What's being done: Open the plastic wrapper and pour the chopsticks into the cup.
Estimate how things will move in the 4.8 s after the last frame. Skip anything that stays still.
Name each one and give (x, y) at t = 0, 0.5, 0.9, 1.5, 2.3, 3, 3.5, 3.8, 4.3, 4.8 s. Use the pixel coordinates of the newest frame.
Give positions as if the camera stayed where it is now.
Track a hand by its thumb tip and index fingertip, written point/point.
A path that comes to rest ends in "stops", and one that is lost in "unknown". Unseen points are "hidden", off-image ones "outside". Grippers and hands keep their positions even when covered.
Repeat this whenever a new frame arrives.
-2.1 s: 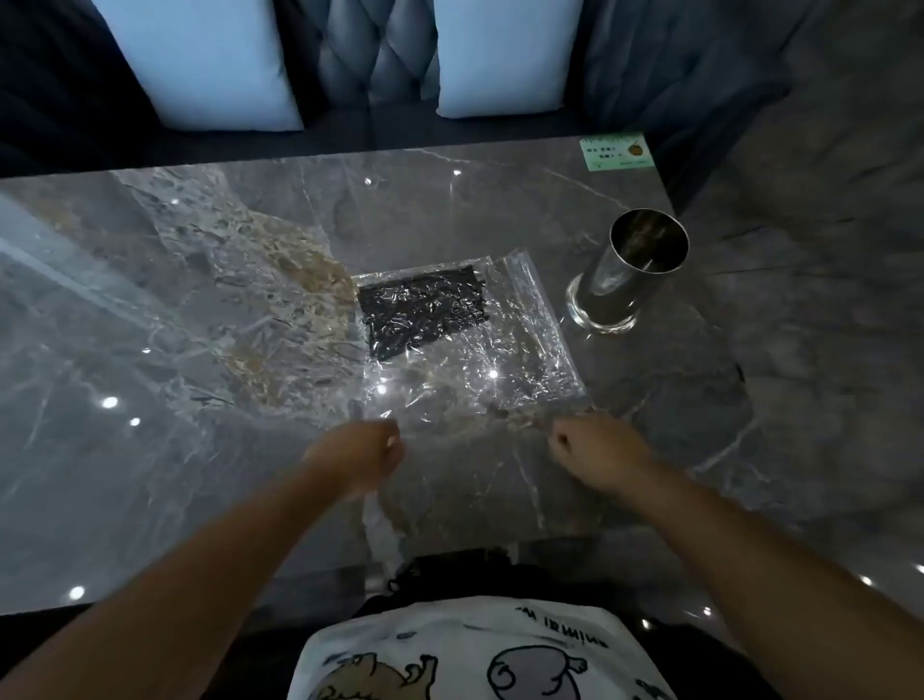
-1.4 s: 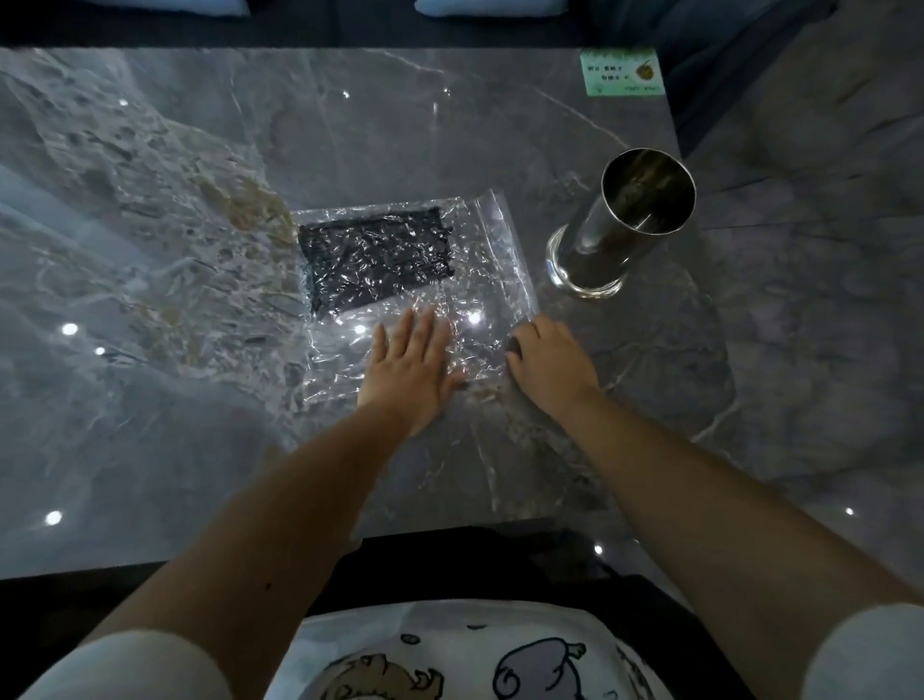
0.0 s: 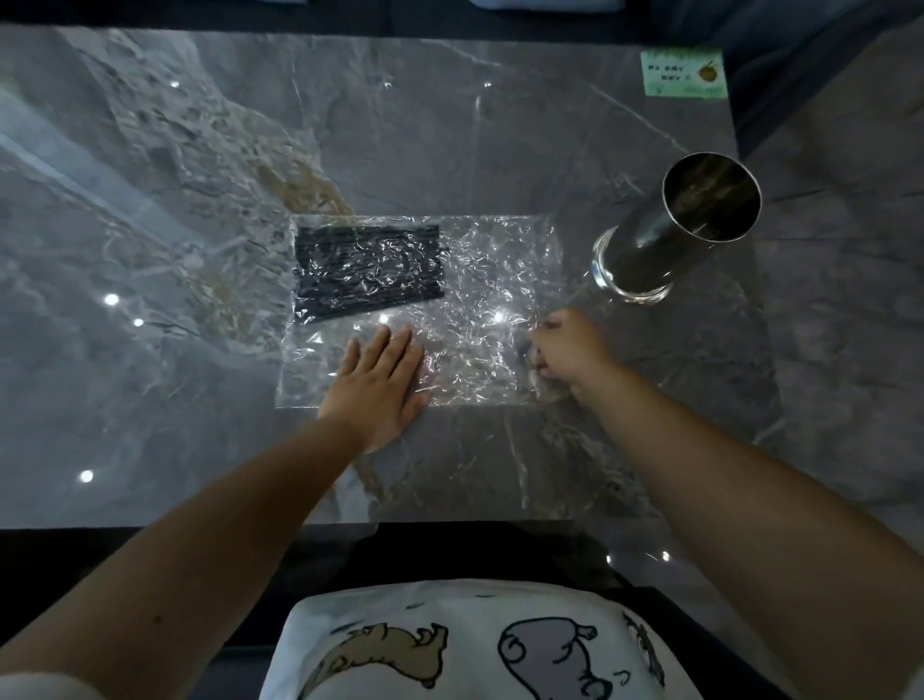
clear plastic wrapper: (426, 310) (430, 330) (429, 381) (378, 437) (371, 307) outside outside outside outside outside
large bundle of black chopsticks: (368, 270) (372, 285) (379, 333) (346, 398) (383, 371) (481, 185) (523, 147) (523, 145) (576, 117) (607, 92)
left hand: (426, 389)/(416, 339) (380, 453)/(377, 397) (336, 514)/(334, 458) (275, 466)/(283, 458) (163, 283)/(99, 142) (350, 223)/(351, 170) (400, 163)/(408, 142) (406, 145)/(414, 117) (449, 38)/(467, 4) outside
right hand: (531, 331)/(537, 326) (499, 491)/(502, 426) (464, 547)/(469, 477) (499, 465)/(501, 463) (357, 224)/(364, 225) outside outside outside outside outside

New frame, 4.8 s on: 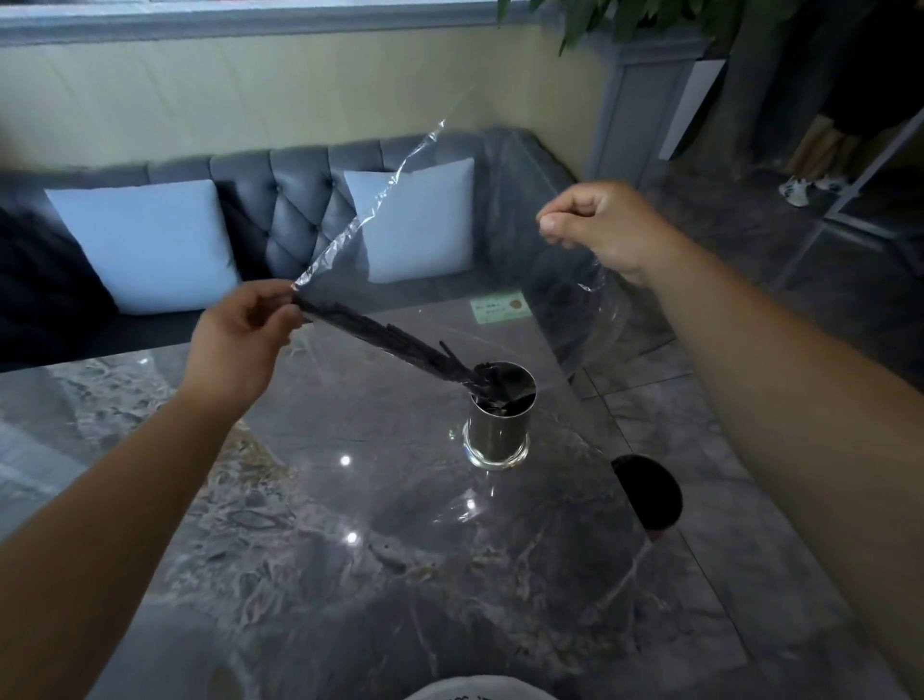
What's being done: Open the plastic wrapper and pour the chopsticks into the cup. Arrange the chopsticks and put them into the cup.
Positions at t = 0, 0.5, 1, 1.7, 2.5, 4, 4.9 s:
clear plastic wrapper: (462, 260) (497, 244) (515, 233) (358, 194) (270, 496) (237, 479) (259, 480)
large bundle of black chopsticks: (407, 349) (479, 361) (497, 386) stops
left hand: (294, 306)/(297, 290) (348, 220)/(353, 212) (363, 172)/(360, 161) (213, 237)/(228, 244) (172, 467)/(180, 485) (257, 489)/(262, 470) (494, 419)/(458, 394)
right hand: (542, 224)/(538, 223) (611, 225)/(606, 227) (640, 219)/(636, 216) (481, 161)/(484, 160) (346, 444)/(337, 443) (337, 491)/(338, 473) (510, 403)/(501, 357)

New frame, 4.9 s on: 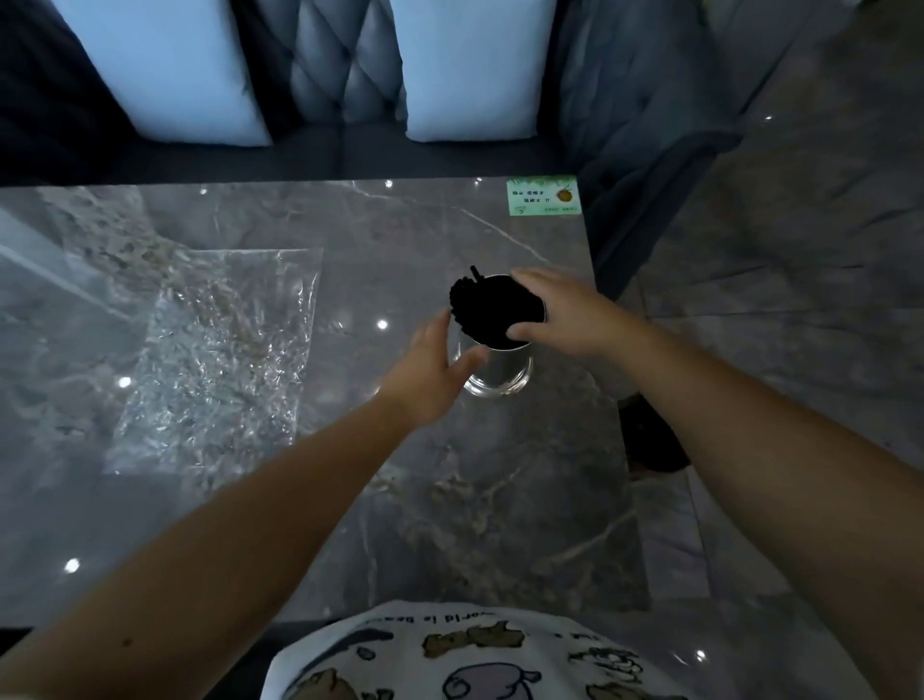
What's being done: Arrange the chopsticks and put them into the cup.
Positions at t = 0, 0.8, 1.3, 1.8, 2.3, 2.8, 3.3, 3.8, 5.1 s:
large bundle of black chopsticks: (488, 306) (499, 324) (492, 328) (490, 330) (492, 331) (493, 332) (492, 334) (483, 346) (483, 346)
black chopstick: hidden hidden hidden hidden hidden hidden (515, 291) (518, 245) (407, 378)
left hand: (481, 349)/(448, 308) (469, 314)/(470, 319) (462, 320)/(468, 318) (470, 337)/(466, 313) (472, 325)/(470, 313) (473, 326)/(475, 316) (474, 327)/(472, 313) (491, 268)/(480, 236) (430, 339)/(434, 350)
right hand: (508, 332)/(513, 270) (519, 302)/(513, 296) (508, 312)/(508, 293) (500, 305)/(498, 298) (522, 306)/(507, 296) (518, 310)/(521, 303) (510, 293)/(508, 290) (523, 199)/(528, 211) (516, 313)/(508, 275)

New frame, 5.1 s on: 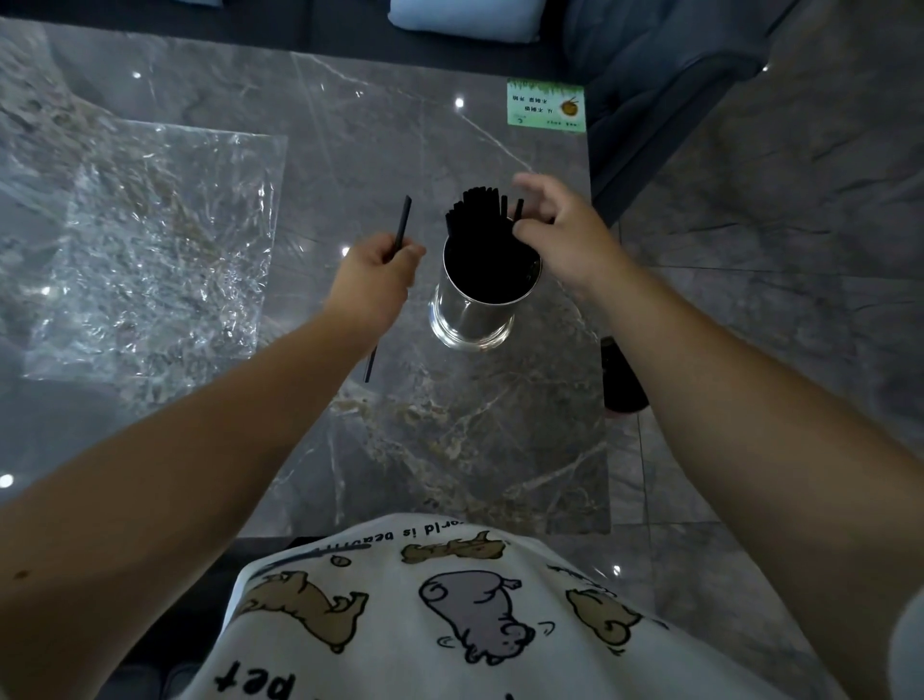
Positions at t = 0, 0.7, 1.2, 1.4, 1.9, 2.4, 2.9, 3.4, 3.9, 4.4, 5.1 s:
black chopstick: (387, 289) (389, 287) (389, 270) (387, 238) (388, 236) (365, 291) (374, 281) (405, 216) (358, 268) (356, 271) (359, 276)
black chopstick: hidden (507, 201) (513, 201) (529, 142) (390, 244) (372, 293) (381, 283) (414, 220) (366, 268) (366, 270) (369, 275)
black chopstick: hidden hidden hidden hidden hidden hidden (512, 188) (417, 218) (352, 267) (351, 268) hidden
left hand: (417, 247)/(420, 260) (419, 246)/(423, 259) (420, 229)/(424, 241) (414, 189)/(428, 201) (397, 186)/(421, 187) (376, 241)/(391, 245) (386, 228)/(404, 228) (419, 159)/(451, 157) (350, 222)/(366, 223) (352, 224)/(368, 223) (354, 228)/(373, 227)
right hand: (514, 226)/(509, 181) (496, 208)/(487, 195) (511, 186)/(502, 171) (541, 83)/(532, 109) (484, 115)/(493, 151) (481, 226)/(481, 216) (507, 168)/(503, 165) (445, 109)/(454, 141) (480, 287)/(482, 278) (530, 214)/(535, 195) (500, 214)/(502, 206)

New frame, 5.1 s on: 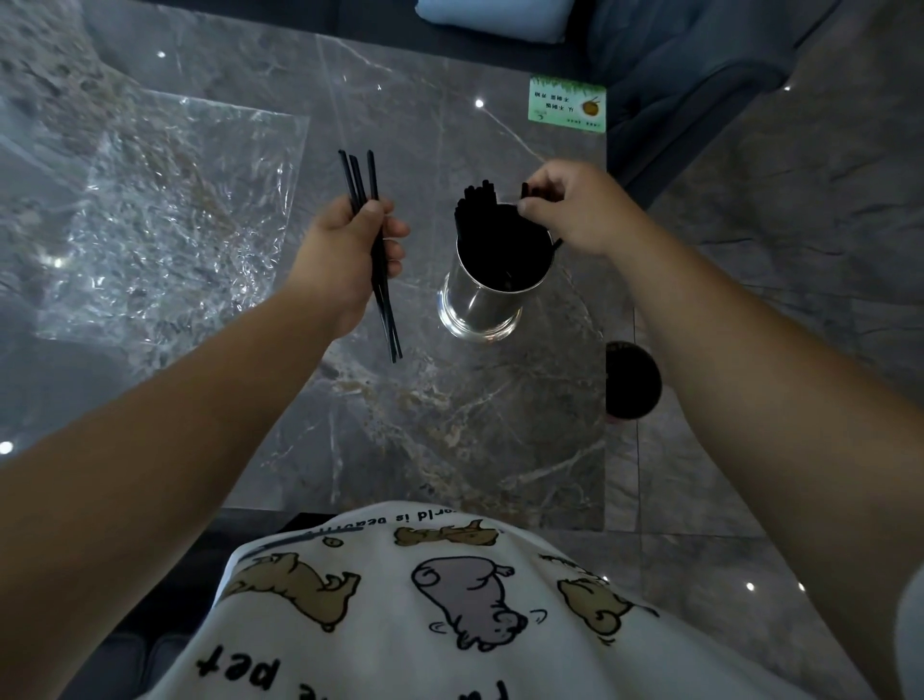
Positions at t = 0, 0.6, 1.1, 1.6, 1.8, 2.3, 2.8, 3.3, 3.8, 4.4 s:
black chopstick: (372, 255) (383, 261) (381, 261) (391, 256) (390, 253) (388, 247) (389, 247) (389, 248) (397, 246) (397, 237)
black chopstick: (383, 255) (393, 261) (391, 262) (400, 259) (400, 256) (397, 250) (399, 250) (397, 253) (405, 250) (401, 245)
left hand: (371, 207)/(390, 208) (386, 213)/(403, 215) (383, 214)/(402, 216) (393, 211)/(412, 212) (394, 207)/(411, 209) (391, 202)/(408, 204) (395, 199)/(411, 202) (392, 203)/(409, 205) (402, 202)/(418, 206) (406, 194)/(426, 190)
right hand: (517, 204)/(519, 197) (502, 217)/(497, 164) (517, 209)/(508, 198) (529, 205)/(514, 180) (530, 196)/(529, 170) (523, 190)/(523, 184) (529, 201)/(504, 172) (530, 203)/(513, 185) (503, 199)/(498, 189) (545, 156)/(553, 152)

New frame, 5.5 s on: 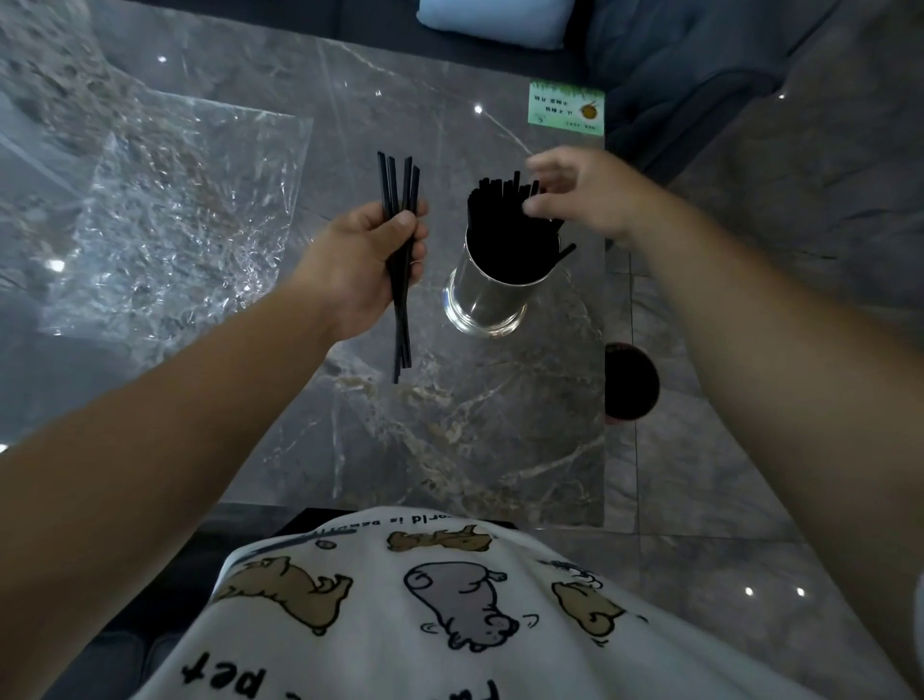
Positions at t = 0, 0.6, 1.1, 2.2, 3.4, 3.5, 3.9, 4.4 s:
black chopstick: (396, 260) (386, 274) (391, 269) (390, 256) (411, 270) (408, 284) (391, 302) (396, 287)
black chopstick: hidden hidden hidden (550, 187) (448, 267) (442, 293) (394, 301) (401, 286)
left hand: (411, 222)/(429, 211) (400, 233)/(419, 227) (404, 226)/(423, 221) (405, 212)/(423, 207) (425, 222)/(446, 221) (429, 235)/(451, 238) (415, 252)/(429, 259) (412, 236)/(435, 243)
right hand: (522, 214)/(524, 174) (514, 209)/(527, 199) (527, 201)/(530, 197) (544, 180)/(530, 154) (457, 146)/(456, 143) (451, 173)/(452, 170) (556, 140)/(551, 141) (503, 192)/(507, 185)

